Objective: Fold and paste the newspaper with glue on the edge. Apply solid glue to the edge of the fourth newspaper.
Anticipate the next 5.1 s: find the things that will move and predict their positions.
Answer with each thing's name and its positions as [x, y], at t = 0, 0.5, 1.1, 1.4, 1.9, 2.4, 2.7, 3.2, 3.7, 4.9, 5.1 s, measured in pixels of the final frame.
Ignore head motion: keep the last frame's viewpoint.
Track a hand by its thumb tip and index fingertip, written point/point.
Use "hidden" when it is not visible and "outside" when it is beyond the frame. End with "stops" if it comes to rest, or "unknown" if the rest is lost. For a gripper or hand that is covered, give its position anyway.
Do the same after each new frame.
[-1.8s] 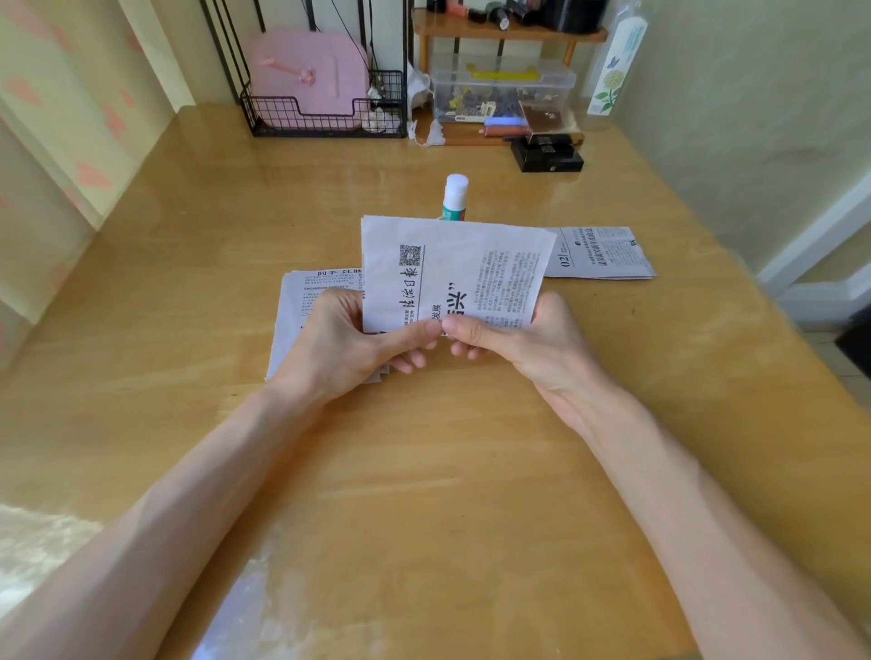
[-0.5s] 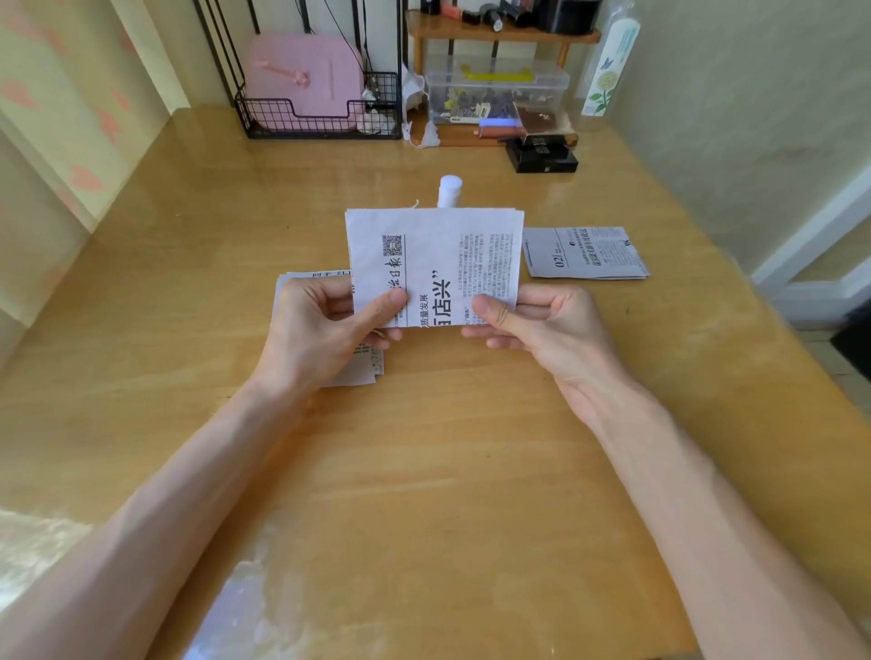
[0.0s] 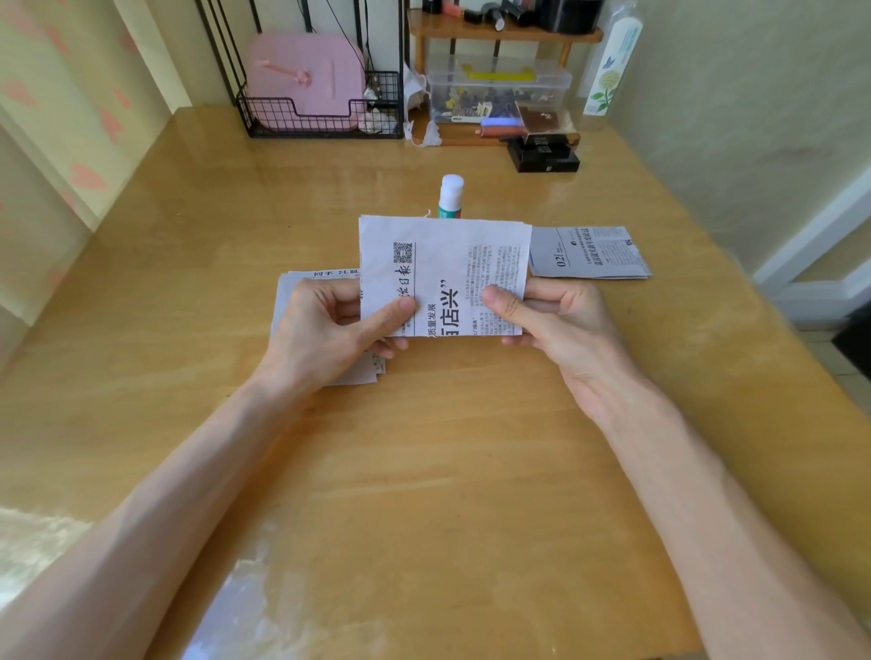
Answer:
folded newspaper piece with QR code and 店兴 headline: [444, 278] [437, 314] [433, 313] [478, 284] [574, 251] [615, 231] [600, 237] [592, 249] stops
left hand: [410, 302]/[413, 303] [392, 282]/[399, 299] [369, 263]/[387, 277] [379, 264]/[397, 270] [464, 278]/[467, 259] [505, 281]/[508, 261] [501, 287]/[506, 268] [469, 281]/[475, 262] [344, 267]/[353, 247] [318, 260]/[328, 243] [318, 259]/[327, 246]
right hand: [488, 294]/[486, 285] [478, 305]/[478, 292] [478, 300]/[477, 293] [528, 272]/[520, 272] [616, 240]/[614, 241] [652, 218]/[652, 219] [636, 219]/[642, 219] [611, 226]/[634, 208] [421, 296]/[429, 276] [365, 355]/[375, 362] [345, 376]/[375, 372]

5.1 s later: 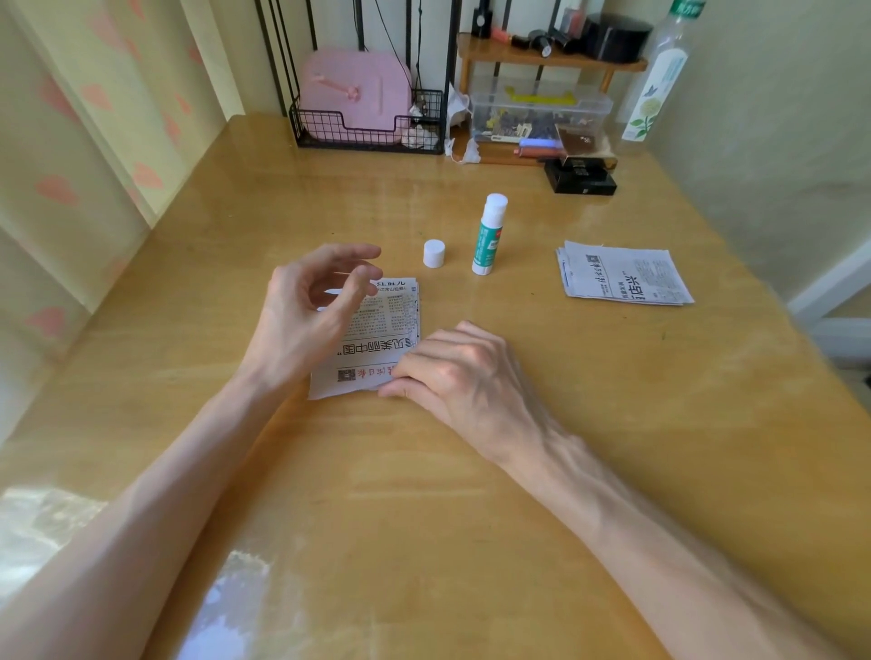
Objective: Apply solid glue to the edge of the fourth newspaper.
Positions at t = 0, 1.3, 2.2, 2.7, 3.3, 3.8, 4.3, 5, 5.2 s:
newspaper piece with 陕西检察 headline: [367, 336] [506, 333] [516, 360] stops
green and white glue stick: [490, 234] [490, 234] [490, 234] [489, 234] [547, 248] [529, 257] [480, 314] [472, 326] [471, 327]
left hand: [367, 268]/[375, 257] [462, 353]/[473, 332] [479, 380]/[484, 348] [493, 380]/[491, 339] [470, 368]/[460, 336] [465, 368]/[446, 321] [474, 379]/[456, 323] [474, 387]/[456, 323] [476, 387]/[456, 322]
right hand: [384, 382]/[411, 380] [551, 320]/[571, 297] [516, 319]/[526, 296] [471, 252]/[486, 240] [535, 248]/[542, 249] [514, 261]/[516, 263] [472, 332]/[477, 313] [466, 345]/[468, 328] [455, 349]/[475, 334]

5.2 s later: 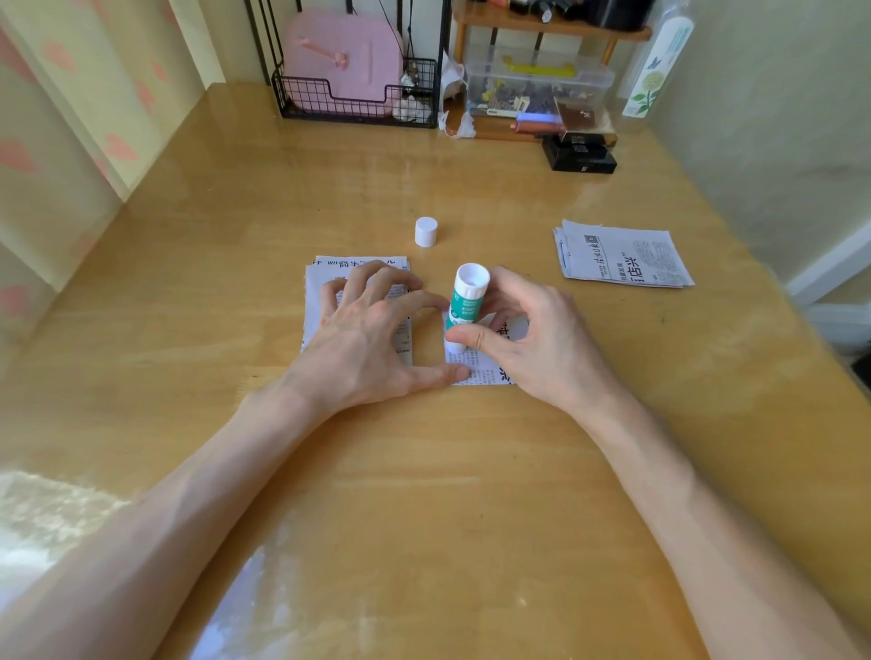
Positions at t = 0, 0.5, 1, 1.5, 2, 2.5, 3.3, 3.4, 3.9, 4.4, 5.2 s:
green and white glue stick: [464, 308] [467, 305] [465, 299] [457, 289] [463, 283] [461, 275] [496, 241] [507, 239] [474, 316] [472, 319] [467, 311]
left hand: [469, 371]/[449, 303] [467, 372]/[447, 302] [470, 370]/[444, 292] [469, 373]/[443, 296] [469, 374]/[444, 295] [468, 373]/[434, 284] [468, 372]/[433, 285] [468, 373]/[435, 286] [469, 373]/[439, 289] stops
right hand: [447, 331]/[469, 315] [460, 328]/[458, 307] [462, 320]/[458, 299] [443, 311]/[463, 297] [458, 302]/[458, 280] [455, 294]/[459, 273] [481, 261]/[489, 241] [489, 254]/[500, 233] [462, 337]/[466, 313] [477, 341]/[457, 318] [465, 331]/[454, 306]

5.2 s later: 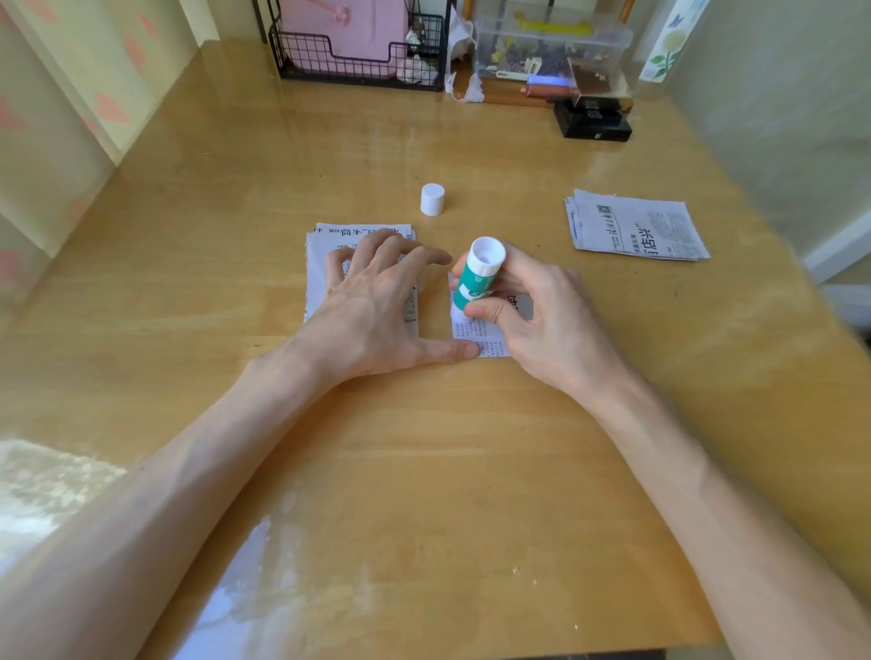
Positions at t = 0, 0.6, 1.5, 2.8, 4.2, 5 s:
green and white glue stick: [476, 279] [472, 260] [471, 238] [488, 276] [488, 241] [511, 244]
left hand: [478, 348]/[449, 258] [479, 349]/[448, 259] [480, 350]/[446, 255] [479, 350]/[451, 265] [477, 349]/[454, 268] [479, 335]/[453, 275]
right hand: [473, 302]/[462, 276] [469, 283]/[469, 259] [470, 262]/[470, 242] [478, 304]/[483, 280] [481, 262]/[483, 242] [489, 259]/[505, 243]

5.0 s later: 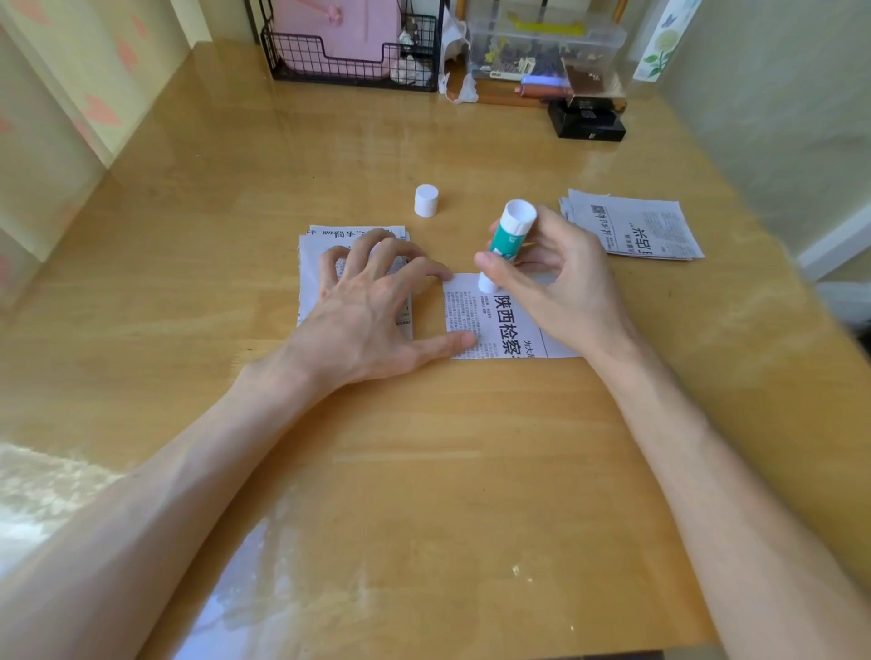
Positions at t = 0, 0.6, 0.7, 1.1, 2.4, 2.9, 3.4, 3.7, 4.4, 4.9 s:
green and white glue stick: [505, 245] [504, 230] [496, 234] [485, 241] [537, 238] [558, 238] [576, 238] [594, 226] [488, 246] [488, 251]
right hand: [482, 260]/[499, 244] [489, 238]/[495, 208] [483, 244]/[489, 213] [476, 256]/[490, 237] [531, 254]/[539, 237] [553, 254]/[560, 234] [572, 255]/[576, 228] [587, 239]/[598, 223] [480, 258]/[489, 240] [474, 263]/[497, 248]

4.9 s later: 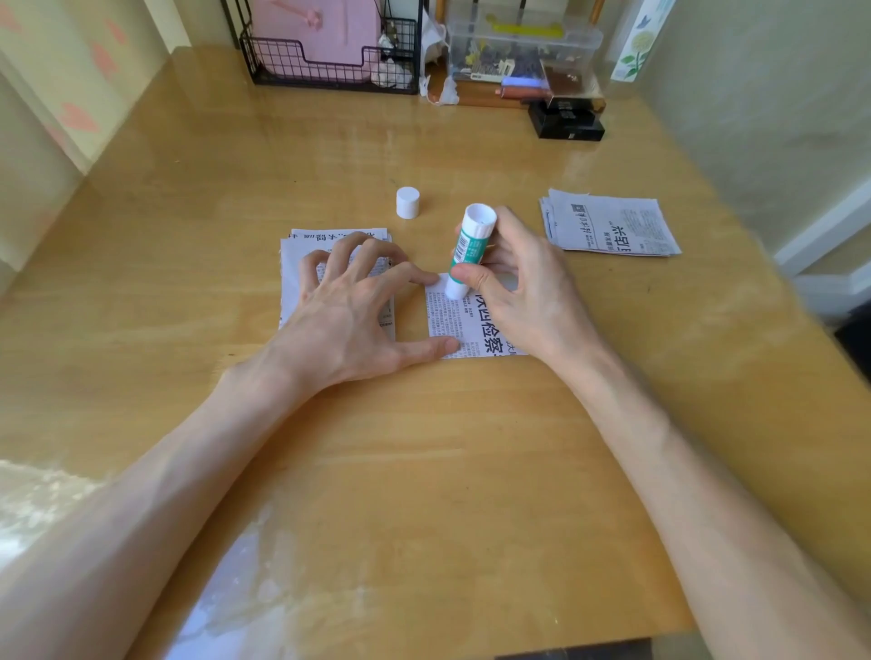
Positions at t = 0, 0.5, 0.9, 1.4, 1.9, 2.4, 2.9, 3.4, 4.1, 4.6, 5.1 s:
green and white glue stick: [468, 252] [490, 253] [485, 249] [503, 251] [519, 247] [536, 250] [563, 252] [538, 239] [474, 260] [493, 261] [517, 258]
right hand: [455, 263]/[477, 248] [481, 270]/[493, 250] [472, 265]/[494, 252] [489, 267]/[503, 248] [494, 262]/[520, 247] [527, 271]/[531, 251] [554, 271]/[559, 250] [517, 256]/[529, 218] [456, 271]/[480, 258] [481, 274]/[498, 260] [494, 268]/[525, 261]

